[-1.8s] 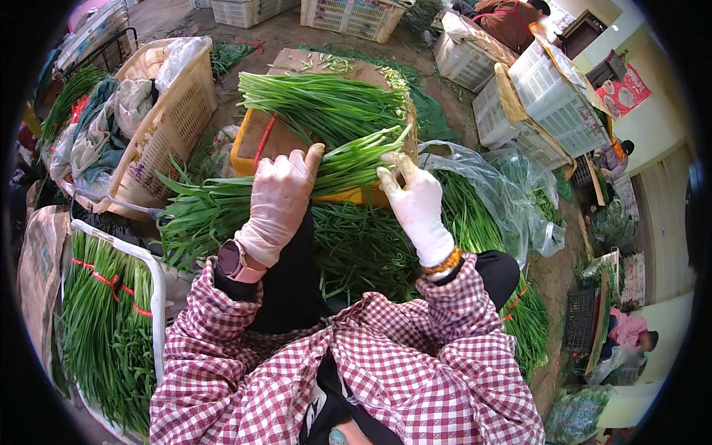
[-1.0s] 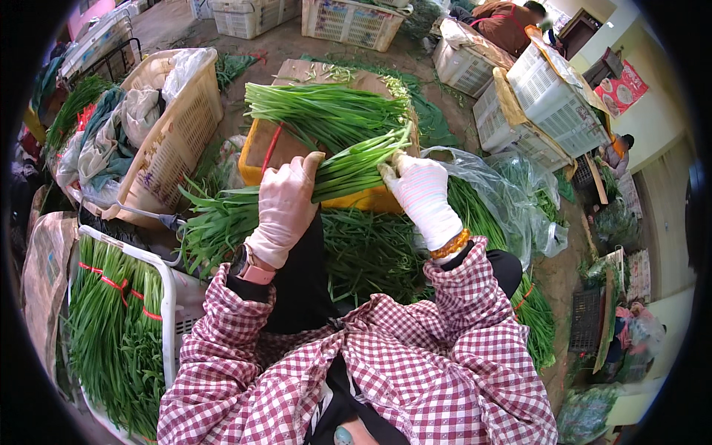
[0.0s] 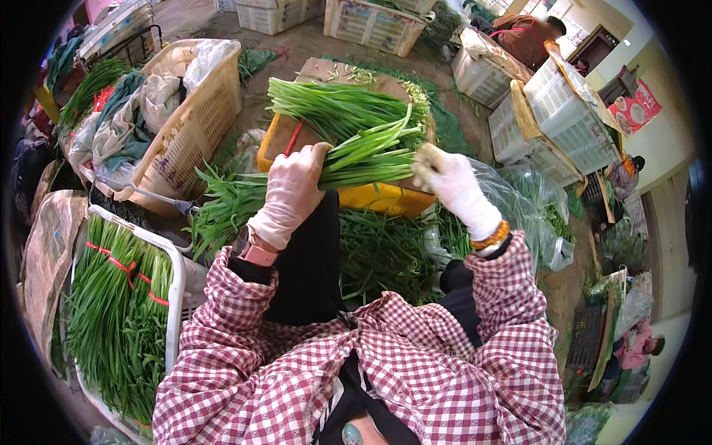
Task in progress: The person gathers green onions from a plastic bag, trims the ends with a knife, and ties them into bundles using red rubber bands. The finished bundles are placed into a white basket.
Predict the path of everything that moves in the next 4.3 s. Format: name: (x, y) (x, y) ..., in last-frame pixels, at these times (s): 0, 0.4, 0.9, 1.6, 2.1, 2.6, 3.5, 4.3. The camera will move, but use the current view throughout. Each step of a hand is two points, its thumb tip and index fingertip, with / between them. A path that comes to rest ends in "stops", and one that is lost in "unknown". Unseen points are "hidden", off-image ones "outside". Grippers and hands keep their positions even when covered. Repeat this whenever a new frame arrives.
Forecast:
left hand: (322, 175)/(327, 151) (320, 177)/(326, 154) (318, 174)/(329, 149) (326, 181)/(340, 157) (317, 185)/(339, 154) (316, 179)/(338, 152) (318, 180)/(340, 156) (322, 218)/(334, 197)
right hand: (418, 167)/(420, 166) (445, 216)/(450, 210) (389, 161)/(387, 162) (433, 173)/(422, 173) (425, 184)/(419, 183) (461, 221)/(458, 216) (482, 185)/(480, 188) (404, 158)/(395, 143)

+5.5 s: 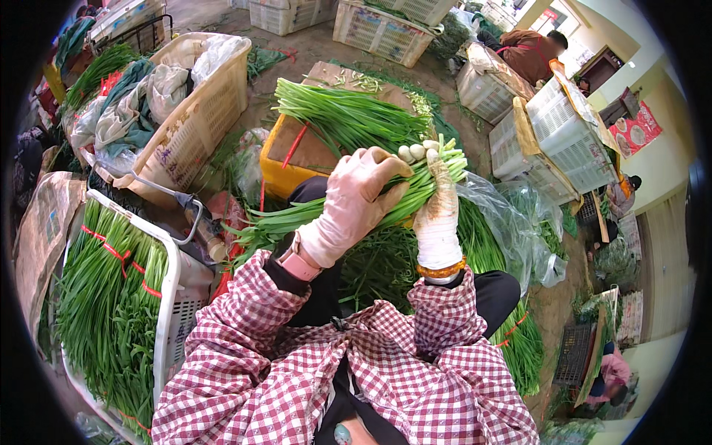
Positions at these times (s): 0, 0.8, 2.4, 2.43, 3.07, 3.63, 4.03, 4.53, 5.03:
handful of green onions: (356, 208) (414, 199) hidden hidden hidden hidden hidden hidden hidden
large bundle of green onions: (349, 117) (349, 117) (342, 111) (342, 110) (345, 106) (336, 104) (340, 112) (334, 120) (335, 121)
red tie band: (295, 146) (295, 146) (289, 155) (290, 157) (313, 107) (324, 93) (328, 108) stops
left hand: (405, 188)/(403, 171) (457, 199)/(445, 165) (324, 96)/(320, 96) (323, 96)/(320, 95) (322, 105)/(322, 96) (328, 118)/(324, 98) (324, 124)/(323, 83) (326, 126)/(316, 111) (344, 147)/(331, 113)
right hand: (435, 155)/(432, 145) (458, 153)/(459, 132) (308, 153)/(302, 150) (306, 153)/(301, 152) (320, 113)/(326, 110) (337, 85)/(344, 81) (337, 107)/(339, 106) (330, 96)/(334, 97) (348, 97)/(349, 100)

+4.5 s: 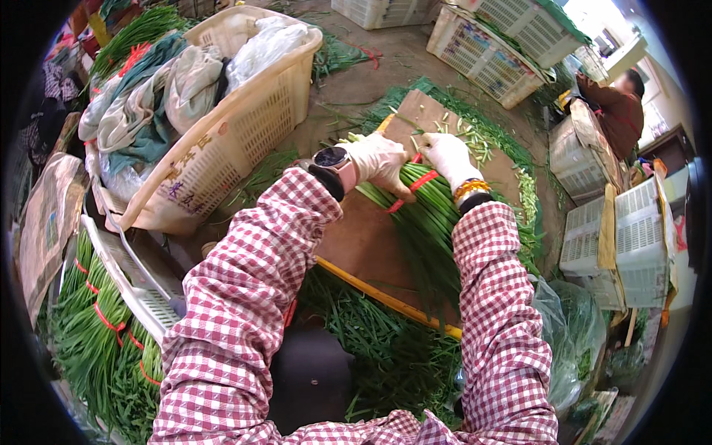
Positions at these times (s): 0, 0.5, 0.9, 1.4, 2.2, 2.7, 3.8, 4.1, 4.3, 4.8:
large bundle of green onions: (421, 200) (426, 217) (431, 221) (439, 228) (436, 254) (432, 243) (443, 240) (439, 254) (436, 253) (438, 247)
red tie band: (418, 184) (425, 192) (425, 189) (420, 202) (416, 231) (415, 216) (414, 217) (414, 217) (407, 234) (409, 237)
left hand: (406, 201)/(395, 166) (421, 241)/(417, 181) (411, 232)/(412, 185) (411, 242)/(407, 187) (399, 226)/(401, 209) (418, 225)/(407, 184) (415, 197)/(409, 178) (416, 226)/(412, 214) (413, 224)/(408, 216) (418, 197)/(408, 192)
right hand: (419, 146)/(423, 146) (449, 172)/(448, 172) (452, 218)/(450, 203) (419, 206)/(430, 204) (416, 213)/(422, 207) (412, 195)/(413, 192) (409, 225)/(415, 210) (426, 244)/(423, 223) (426, 209)/(426, 200) (417, 228)/(427, 219)

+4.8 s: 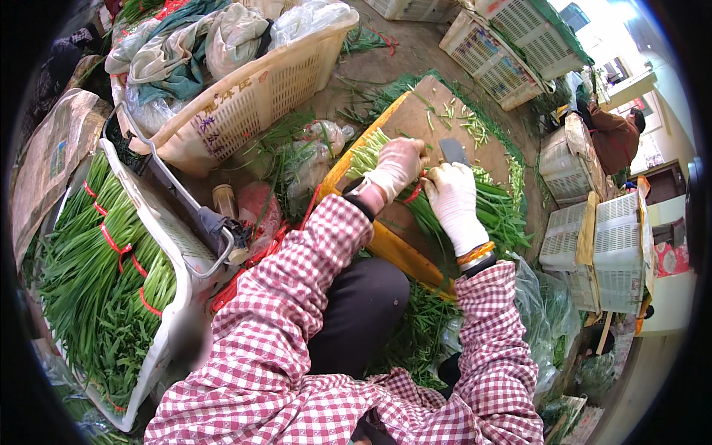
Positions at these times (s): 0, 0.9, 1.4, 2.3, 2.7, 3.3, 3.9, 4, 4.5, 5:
large bundle of green onions: (443, 196) (502, 112) (376, 162) (361, 157) (356, 153) (353, 159) (351, 164) (358, 161) (434, 188) (451, 202)
red tie band: (416, 190) (543, 124) hidden hidden hidden hidden hidden hidden hidden hidden
black-handled cleaver: (454, 152) (454, 152) (453, 177) (445, 195) (436, 172) (453, 182) (461, 198) stops
left hand: (426, 159)/(418, 155) (581, 134)/(584, 32) (401, 201)/(435, 155) (417, 201)/(421, 174) (414, 190)/(415, 176) (396, 208)/(402, 173) (397, 205)/(410, 173) (401, 203)/(413, 170) (479, 233)/(509, 184) (490, 243)/(517, 185)
right hand: (424, 184)/(433, 177) (489, 179)/(502, 150) (463, 216)/(472, 195) (437, 240)/(443, 236) (430, 202)/(431, 203) (456, 189)/(466, 178) (486, 193)/(485, 194) (495, 200)/(496, 193) (539, 218)/(545, 217) (576, 238)/(584, 203)

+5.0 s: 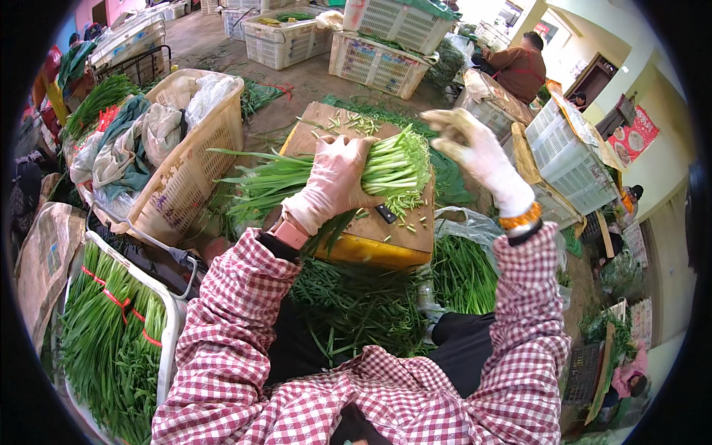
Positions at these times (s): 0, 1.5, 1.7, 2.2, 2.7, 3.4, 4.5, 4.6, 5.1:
large bundle of green onions: (328, 178) (341, 198) (341, 198) (342, 190) (332, 190) (331, 196) (335, 183) (339, 185) (337, 157)
left hand: (380, 194)/(371, 140) (395, 214)/(387, 156) (393, 213)/(384, 157) (394, 203)/(381, 147) (388, 193)/(364, 143) (387, 196)/(367, 153) (385, 186)/(358, 135) (392, 180)/(361, 125) (365, 211)/(291, 80)
right hand: (436, 145)/(430, 118) (405, 153)/(402, 152) (410, 153)/(408, 150) (420, 138)/(423, 138) (418, 169)/(421, 153) (399, 171)/(415, 160) (424, 187)/(426, 171) (397, 208)/(413, 168) (352, 156)/(389, 90)

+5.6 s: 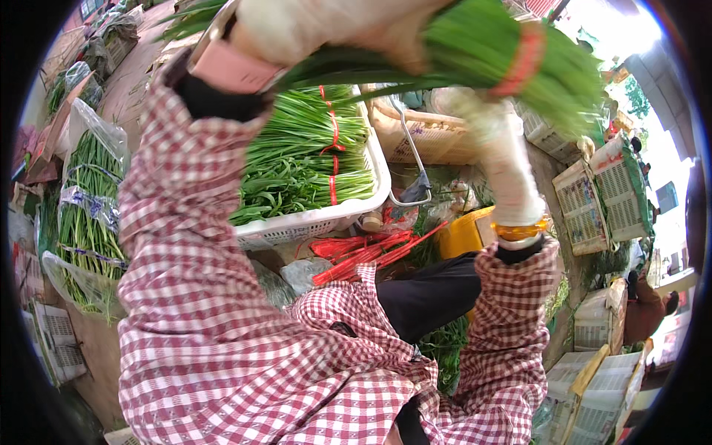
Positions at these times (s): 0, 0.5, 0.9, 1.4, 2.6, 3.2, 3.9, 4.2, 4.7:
large bundle of green onions: (428, 39) (288, 158) (281, 153) (264, 165) (281, 162) (281, 162) (281, 162) (281, 162) hidden
red tie band: (523, 61) (347, 163) (330, 158) (301, 167) (328, 156) (328, 156) (328, 156) (328, 156) hidden
beige printed woven sack: (387, 63) (387, 63) (387, 63) (387, 63) (387, 63) (258, 29) (249, 26) (232, 18) (221, 158)
left hand: (425, 69)/(479, 1) (303, 177)/(318, 138) (290, 173)/(292, 135) (260, 175)/(274, 141) (292, 175)/(283, 162) (291, 170)/(283, 160) (295, 178)/(285, 162) (296, 175)/(286, 159) (288, 189)/(278, 178)
right hand: (447, 102)/(450, 82) (384, 200)/(388, 173) (455, 219)/(459, 191) (420, 180)/(422, 148) (253, 138)/(248, 116) (309, 84)/(307, 58) (308, 82)/(304, 66) (305, 47)/(297, 43) (334, 150)/(318, 157)

